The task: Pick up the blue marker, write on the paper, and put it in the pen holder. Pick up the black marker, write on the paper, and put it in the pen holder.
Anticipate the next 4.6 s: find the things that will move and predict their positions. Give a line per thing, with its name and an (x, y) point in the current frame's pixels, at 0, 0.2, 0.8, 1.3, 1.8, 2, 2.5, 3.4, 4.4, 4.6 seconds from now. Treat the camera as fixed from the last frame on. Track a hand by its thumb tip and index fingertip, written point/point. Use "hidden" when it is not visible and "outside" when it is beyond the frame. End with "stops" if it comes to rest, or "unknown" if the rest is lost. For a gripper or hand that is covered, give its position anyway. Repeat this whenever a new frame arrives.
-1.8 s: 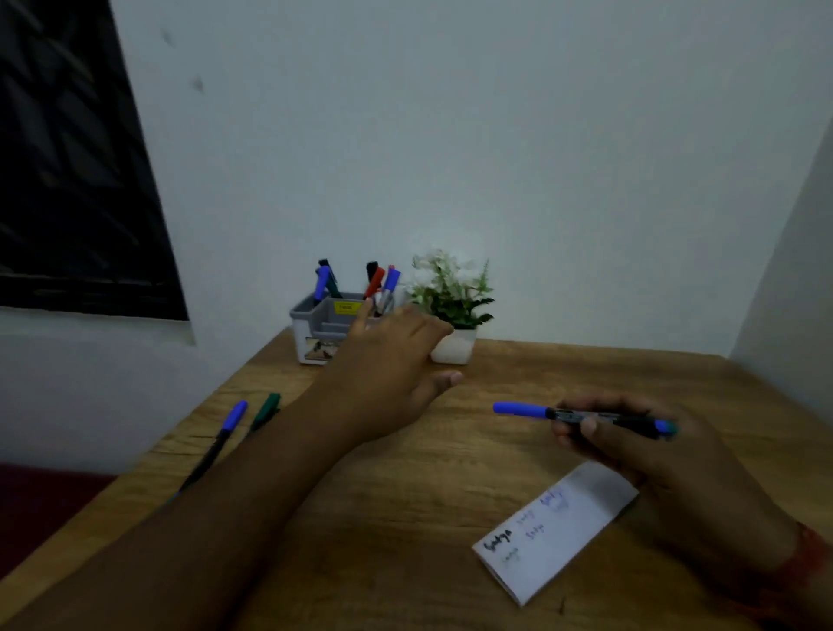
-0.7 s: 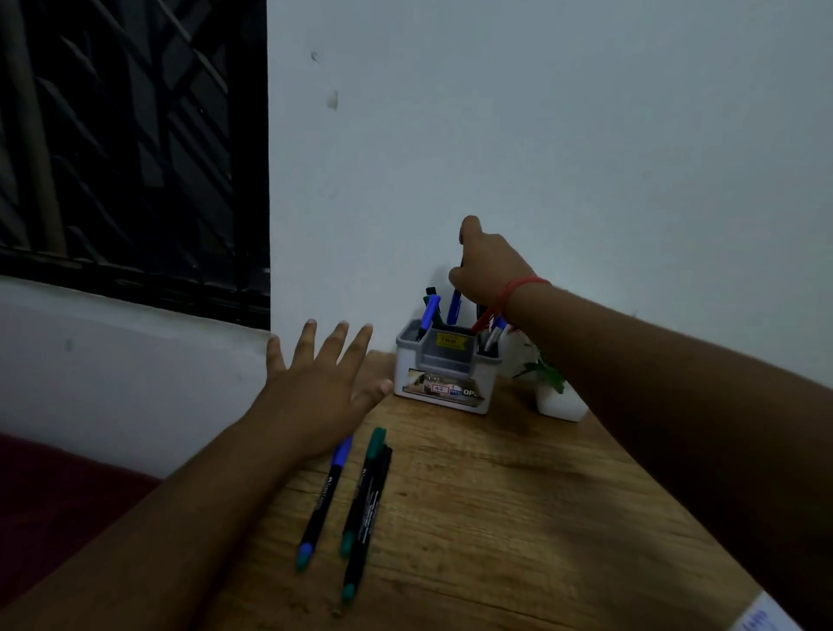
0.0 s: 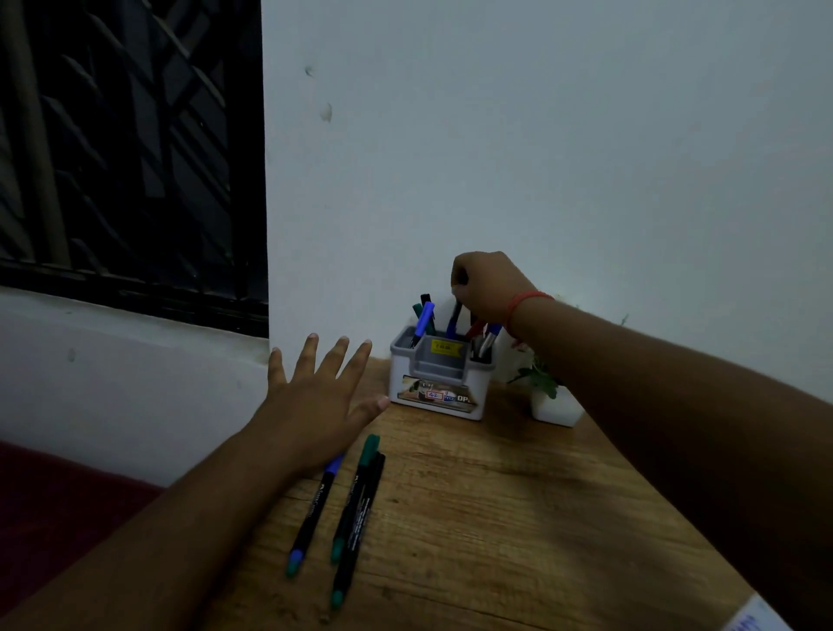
blue-capped marker: (456, 312) (475, 243) (430, 279) (400, 322) stops
black marker: (359, 527) (359, 527) (359, 527) (359, 527) (354, 549) (364, 556) (606, 448) outside outside outside
black marker cap: (376, 468) (376, 468) (376, 468) (376, 468) (441, 470) (470, 470) (552, 472) (652, 504) (658, 540) (658, 540)
left hand: (383, 395)/(367, 334) (381, 392)/(364, 335) (383, 395)/(367, 337) (381, 394)/(365, 336) (379, 396)/(359, 344) (381, 399)/(363, 347) (504, 451)/(493, 413) (671, 506)/(666, 517) outside/(624, 477) outside/(617, 476)
right hand: (464, 279)/(458, 284) (489, 249)/(500, 250) (412, 304)/(418, 297) (410, 296)/(422, 289) (371, 509)/(345, 506) (377, 522)/(350, 526) (605, 457)/(606, 442) (814, 467)/(814, 482) (830, 597)/(830, 578) (808, 608)/(813, 598)

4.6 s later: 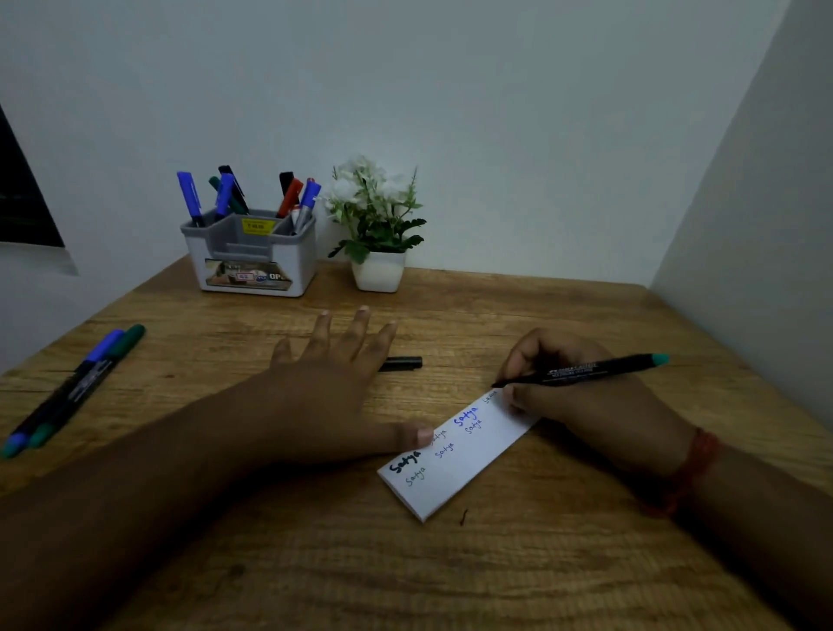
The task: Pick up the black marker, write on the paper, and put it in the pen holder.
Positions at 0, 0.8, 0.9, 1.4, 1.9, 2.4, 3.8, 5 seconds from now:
black marker: (582, 372) (580, 374) (583, 373) (582, 372) (586, 369) (585, 367) (580, 355) (536, 349)
black marker cap: (402, 363) (402, 363) (402, 363) (402, 363) (402, 363) (402, 363) (408, 364) (453, 357)
left hand: (427, 438)/(395, 322) (430, 438)/(406, 322) (429, 439)/(406, 323) (430, 441)/(408, 322) (430, 440)/(409, 322) (430, 440)/(410, 321) (400, 356)/(402, 318) (447, 361)/(458, 350)
right hand: (508, 392)/(508, 383) (505, 407)/(511, 401) (506, 406)/(514, 402) (508, 404)/(516, 401) (511, 402)/(519, 400) (512, 397)/(521, 396) (514, 358)/(504, 341) (519, 366)/(517, 343)

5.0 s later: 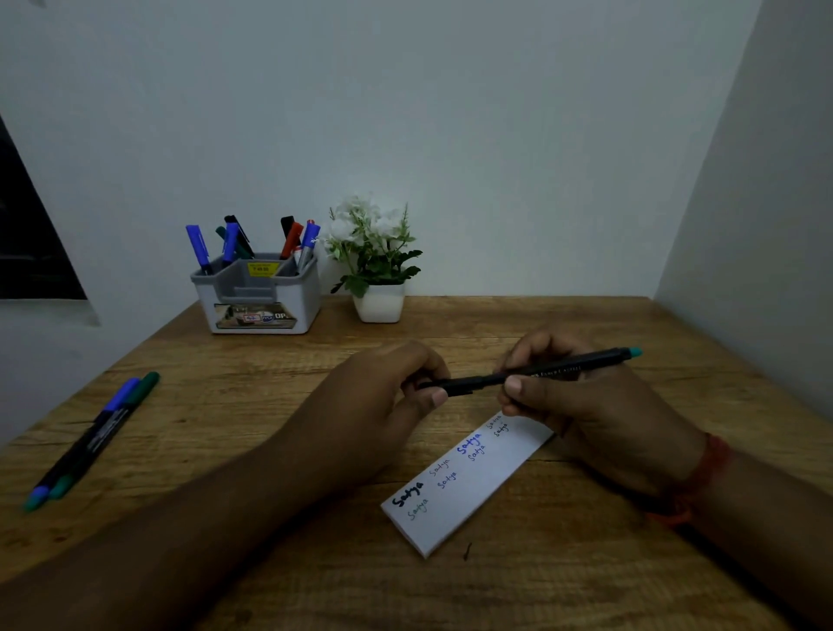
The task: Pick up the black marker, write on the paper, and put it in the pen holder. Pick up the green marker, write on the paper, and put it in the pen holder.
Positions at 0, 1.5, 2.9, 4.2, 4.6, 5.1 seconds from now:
black marker: (534, 372) (388, 334) (254, 218) (301, 221) stops
green marker: (107, 433) (107, 433) (107, 433) (106, 476) (148, 440) (386, 315)
black marker cap: (449, 386) (351, 269) (247, 194) (307, 212) stops
green marker cap: (143, 388) (143, 388) (143, 388) hidden hidden (343, 349)
left hand: (443, 391)/(453, 379) (339, 302)/(328, 249) (185, 313)/(156, 261) (155, 316)/(122, 278) (158, 314)/(128, 274) (328, 357)/(340, 316)
right hand: (512, 393)/(509, 369) (354, 310)/(360, 316) (249, 208)/(254, 177) (102, 460)/(53, 460) (144, 423)/(110, 428) (397, 302)/(395, 301)

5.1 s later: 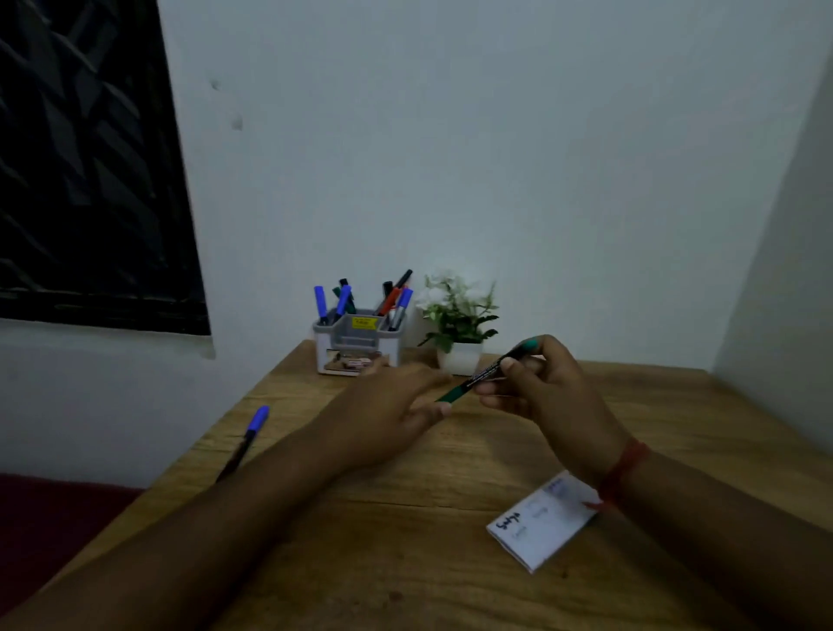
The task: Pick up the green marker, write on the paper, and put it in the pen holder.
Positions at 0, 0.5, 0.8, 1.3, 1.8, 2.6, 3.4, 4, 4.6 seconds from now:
green marker: (491, 371) (594, 400) (596, 405) (608, 405) (663, 379) (676, 435) stops
green marker cap: (452, 396) (544, 418) (549, 420) (561, 421) (530, 423) (520, 452) stops
left hand: (453, 401)/(457, 369) (553, 423)/(554, 434) (545, 420)/(552, 441) (556, 417)/(560, 440) (529, 421)/(533, 429) (538, 498)/(494, 403) (528, 498)/(490, 411) stops
right hand: (508, 362)/(505, 361) (571, 405)/(566, 410) (575, 396)/(577, 417) (591, 388)/(589, 409) (650, 367)/(641, 380) (621, 450)/(615, 441) (621, 461)/(623, 461) stops

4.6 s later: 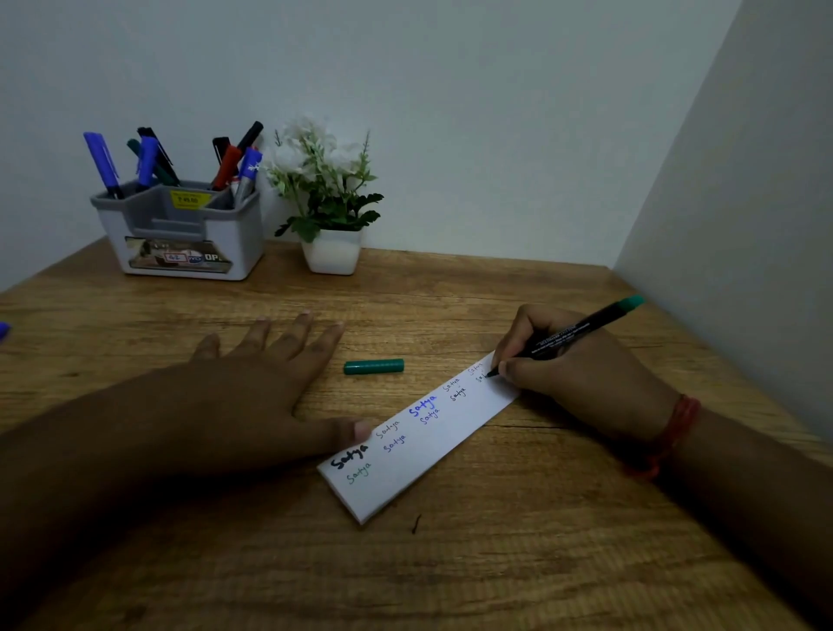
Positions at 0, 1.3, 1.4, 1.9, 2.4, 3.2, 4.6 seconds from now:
green marker: (565, 337) (575, 324) (586, 318) (559, 332) (551, 322) (513, 366) (182, 68)
green marker cap: (375, 367) (375, 367) (375, 367) (379, 361) (411, 343) (426, 368) outside
left hand: (370, 434)/(350, 319) (371, 431)/(348, 320) (371, 433)/(350, 320) (384, 363)/(391, 343) (396, 342)/(408, 341) (418, 357)/(421, 377) (223, 279)/(212, 264)
right hand: (504, 364)/(507, 365) (512, 352)/(517, 351) (519, 341)/(525, 343) (494, 335)/(482, 317) (495, 334)/(494, 325) (477, 355)/(478, 360) (173, 36)/outside

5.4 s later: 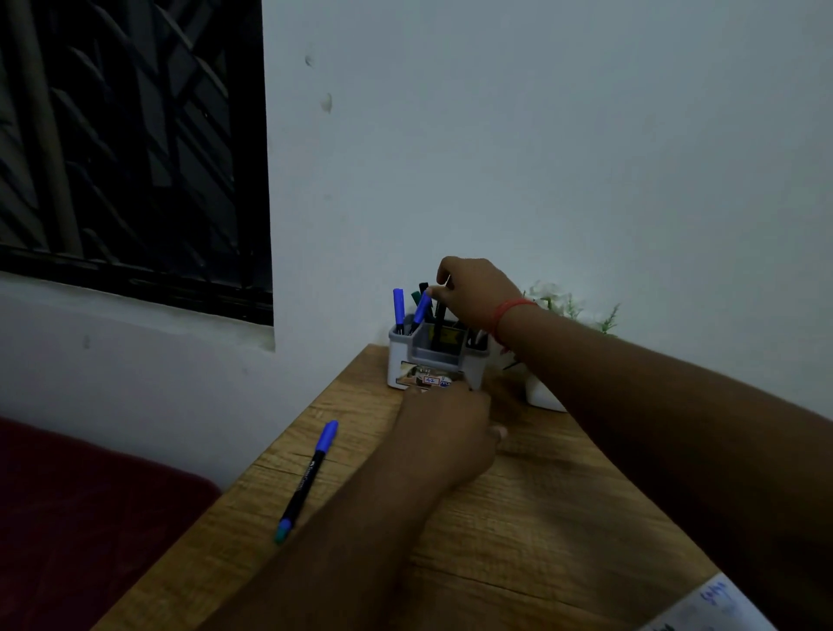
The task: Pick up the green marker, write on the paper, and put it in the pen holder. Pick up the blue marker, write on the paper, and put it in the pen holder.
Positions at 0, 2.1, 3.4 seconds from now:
green marker: (440, 316) hidden (543, 344)
blue-capped marker: (307, 480) (427, 286) (767, 483)
left hand: (505, 428)/(482, 410) (515, 444)/(491, 385) (674, 495)/(664, 505)
right hand: (429, 286)/(444, 283) (421, 308)/(429, 302) (722, 467)/(715, 471)

